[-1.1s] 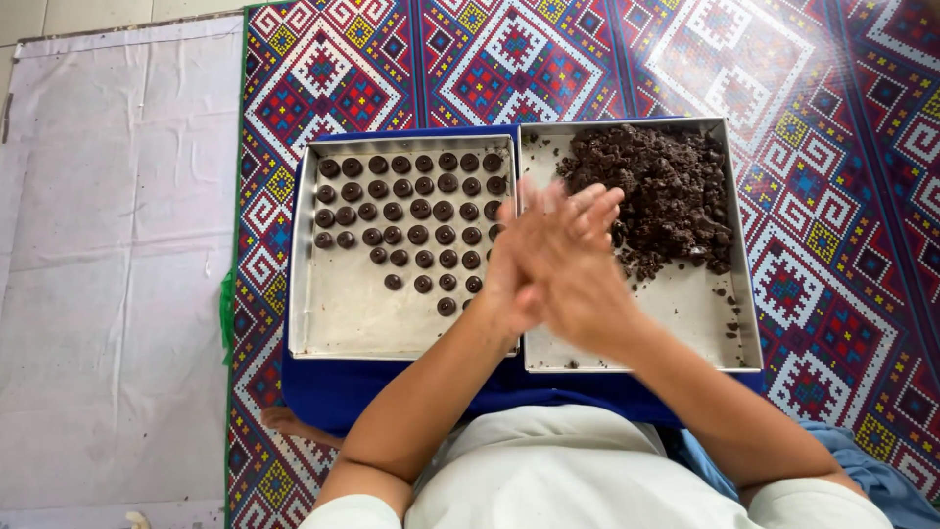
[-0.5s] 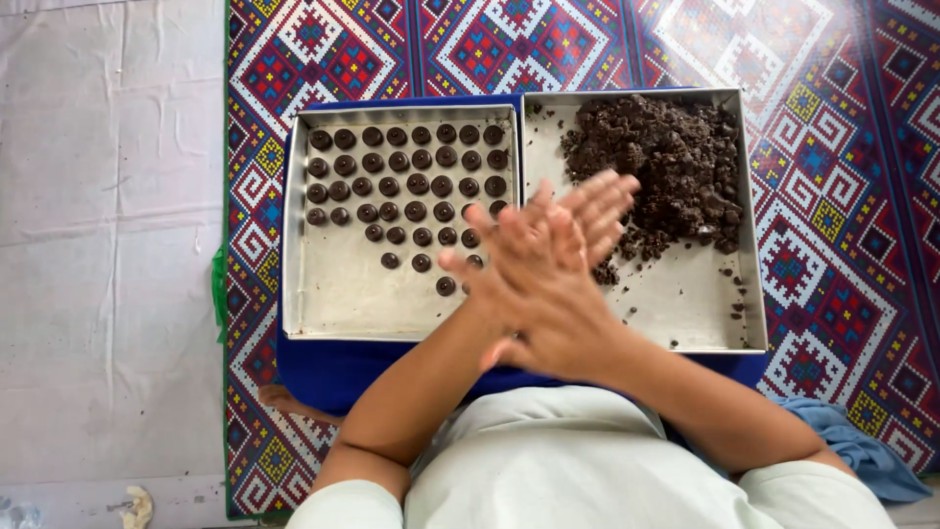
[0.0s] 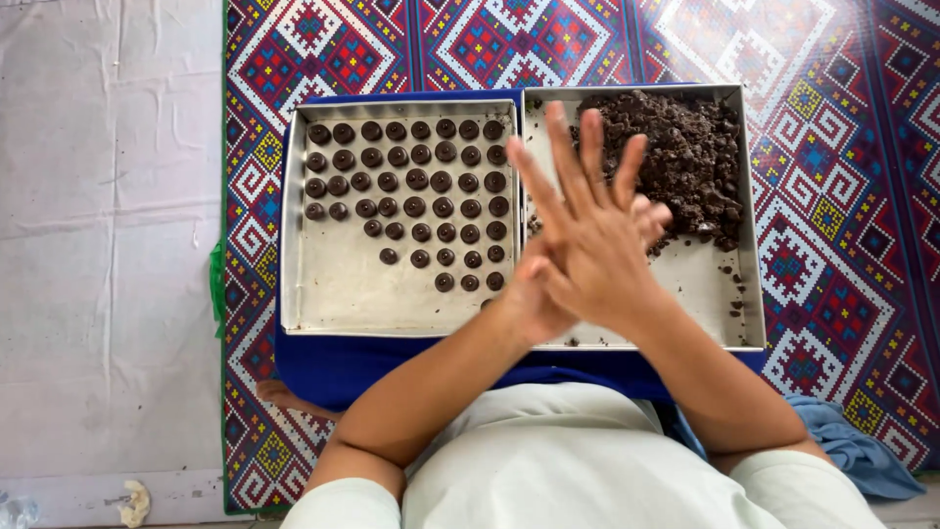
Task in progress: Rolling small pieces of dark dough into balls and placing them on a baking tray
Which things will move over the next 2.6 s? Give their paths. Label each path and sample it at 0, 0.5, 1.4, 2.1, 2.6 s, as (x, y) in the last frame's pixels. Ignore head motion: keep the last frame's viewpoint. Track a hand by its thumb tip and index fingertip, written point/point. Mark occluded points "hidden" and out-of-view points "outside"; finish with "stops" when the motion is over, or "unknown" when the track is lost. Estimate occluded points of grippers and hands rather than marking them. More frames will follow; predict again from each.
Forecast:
left hand: (566, 199)/(625, 183) (540, 203)/(624, 189) (553, 226)/(586, 194) (565, 195)/(612, 182) (556, 190)/(631, 183)
right hand: (513, 293)/(502, 166) (480, 369)/(447, 257) (526, 261)/(525, 152) (543, 284)/(524, 160) (493, 367)/(456, 244)

